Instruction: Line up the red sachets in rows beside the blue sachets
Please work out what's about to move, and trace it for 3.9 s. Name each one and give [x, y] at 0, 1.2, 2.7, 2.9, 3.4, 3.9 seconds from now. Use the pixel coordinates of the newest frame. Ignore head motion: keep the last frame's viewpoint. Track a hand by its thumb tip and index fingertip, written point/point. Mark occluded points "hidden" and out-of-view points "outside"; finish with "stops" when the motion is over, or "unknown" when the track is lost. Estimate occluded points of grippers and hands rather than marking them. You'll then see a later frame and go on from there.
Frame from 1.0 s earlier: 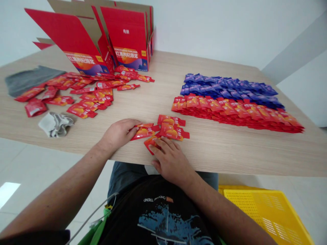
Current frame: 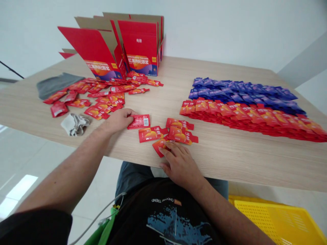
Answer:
red sachet: [139, 121] hidden [148, 118] stops
red sachet: [161, 146] [162, 145] [193, 151] [193, 152] [202, 153] [209, 144]
red sachet: [179, 125] [179, 125] [175, 121] [174, 121] [177, 130] [178, 130]
red sachet: [182, 136] [182, 136] [186, 129] [184, 130] [188, 137] [188, 141]
left hand: [132, 119]/[136, 118] [172, 116]/[168, 108] [183, 133]/[181, 126] [181, 132]/[178, 123] [191, 147]/[185, 134] [187, 153]/[185, 136]
right hand: [162, 164]/[159, 149] [162, 164]/[159, 149] [202, 165]/[201, 155] [198, 167]/[200, 155] [205, 162]/[208, 156] [209, 149]/[213, 143]

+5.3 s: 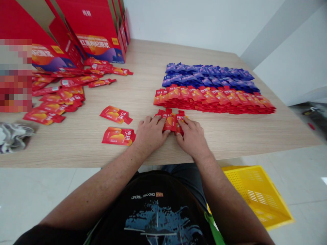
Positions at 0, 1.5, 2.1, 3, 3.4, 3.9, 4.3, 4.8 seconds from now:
red sachet: [180, 123] [176, 122] stops
red sachet: [160, 118] [158, 120] [157, 119] [158, 118] [158, 117] [155, 118] [148, 118] [158, 120]
left hand: [168, 130]/[165, 119] [158, 133]/[160, 118] [157, 130]/[159, 116] [161, 131]/[161, 117] [161, 131]/[161, 118] [159, 131]/[158, 117] [146, 127]/[147, 116] [159, 133]/[160, 120]
right hand: [178, 133]/[178, 120] [173, 133]/[173, 122] stops

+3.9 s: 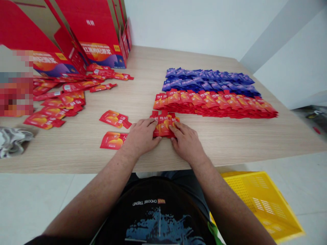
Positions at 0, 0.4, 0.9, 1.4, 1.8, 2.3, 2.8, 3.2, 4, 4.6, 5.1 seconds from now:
red sachet: [115, 140] [115, 140] [115, 140] [115, 140] [115, 140] [115, 140] [115, 140] [115, 140] [121, 141] [159, 148] [192, 130]
red sachet: [154, 123] [147, 123] [157, 125] [158, 125] [158, 125] [158, 126] [158, 126] [158, 126] [155, 125] stops
left hand: [159, 136]/[158, 122] [145, 131]/[147, 120] [158, 137]/[159, 124] [158, 135]/[160, 123] [158, 136]/[160, 124] [159, 137]/[160, 125] [160, 136]/[160, 124] [162, 138]/[161, 123] [116, 148]/[122, 137] [162, 152]/[160, 144] [113, 122]/[119, 110]
right hand: [173, 137]/[169, 127] [173, 138]/[169, 127] [173, 138]/[170, 126] [173, 137]/[170, 125] [172, 138]/[168, 128] [172, 138]/[168, 129] [172, 138]/[169, 128] [170, 138]/[171, 125] [185, 134]/[189, 121] [164, 153]/[166, 159] [194, 131]/[197, 137]

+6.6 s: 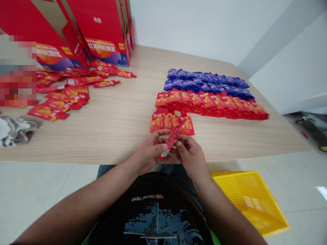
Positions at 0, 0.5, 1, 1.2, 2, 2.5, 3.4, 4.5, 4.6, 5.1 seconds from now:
red sachet: [172, 140] [206, 130] [198, 127] [205, 127] [204, 127] [210, 131] [207, 131] [192, 126] [190, 125] [185, 124]
red sachet: [186, 125] [186, 125] [186, 125] [186, 125] [186, 125] [184, 124] [184, 124] [184, 124] [184, 124] [179, 123]
left hand: [171, 146]/[170, 134] [167, 138]/[168, 128] [172, 139]/[176, 126] stops
right hand: [175, 141]/[173, 140] [207, 129]/[212, 135] [199, 126]/[201, 129] [210, 126]/[211, 129] [197, 130]/[197, 124] [182, 133]/[180, 126] [209, 135]/[215, 123] [184, 133]/[190, 120] [182, 134]/[186, 121] [181, 135]/[183, 120]

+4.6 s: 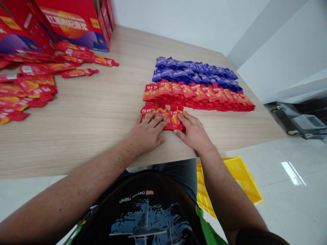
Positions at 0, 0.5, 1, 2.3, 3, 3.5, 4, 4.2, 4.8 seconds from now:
red sachet: [7, 116] [7, 116] [7, 116] [7, 116] [7, 116] [7, 116] [15, 117] [26, 116] [76, 145]
red sachet: hidden hidden hidden hidden hidden outside [10, 105] [25, 104] [71, 133]
left hand: [164, 137]/[167, 122] [164, 137]/[167, 122] [164, 137]/[168, 121] [156, 130]/[156, 118] [155, 130]/[156, 119] [146, 128]/[147, 116] [9, 95]/[4, 87] [19, 97]/[16, 87] [71, 126]/[67, 114]
right hand: [174, 130]/[177, 115] [172, 131]/[174, 115] [175, 129]/[179, 115] [176, 129]/[178, 116] [175, 129]/[179, 115] [192, 129]/[194, 117] [195, 129]/[197, 117] stops

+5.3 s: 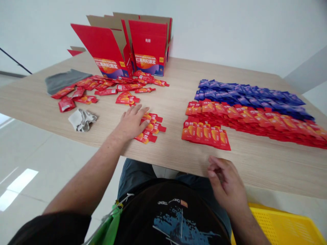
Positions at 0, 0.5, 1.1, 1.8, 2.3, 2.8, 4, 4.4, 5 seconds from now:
red sachet: [145, 137] [152, 138] [147, 142] [154, 142] [195, 137] [245, 146] [231, 140] [237, 139] hidden
red sachet: [153, 127] [156, 126] [155, 122] [153, 126] [153, 127] [154, 127] hidden [176, 133] [247, 146]
red sachet: [151, 118] [149, 119] [148, 123] [143, 130] [141, 130] [138, 130] hidden [158, 134] [168, 136]
left hand: [148, 121]/[148, 109] [153, 125]/[146, 118] [151, 132]/[142, 122] [148, 135]/[142, 129] unknown
right hand: [209, 170]/[208, 158] [154, 154]/[152, 143] [153, 133]/[154, 128] [157, 136]/[159, 129] [200, 140]/[203, 147] [247, 147]/[248, 150] [234, 140]/[236, 142] [209, 150]/[207, 151] [243, 146]/[245, 155]

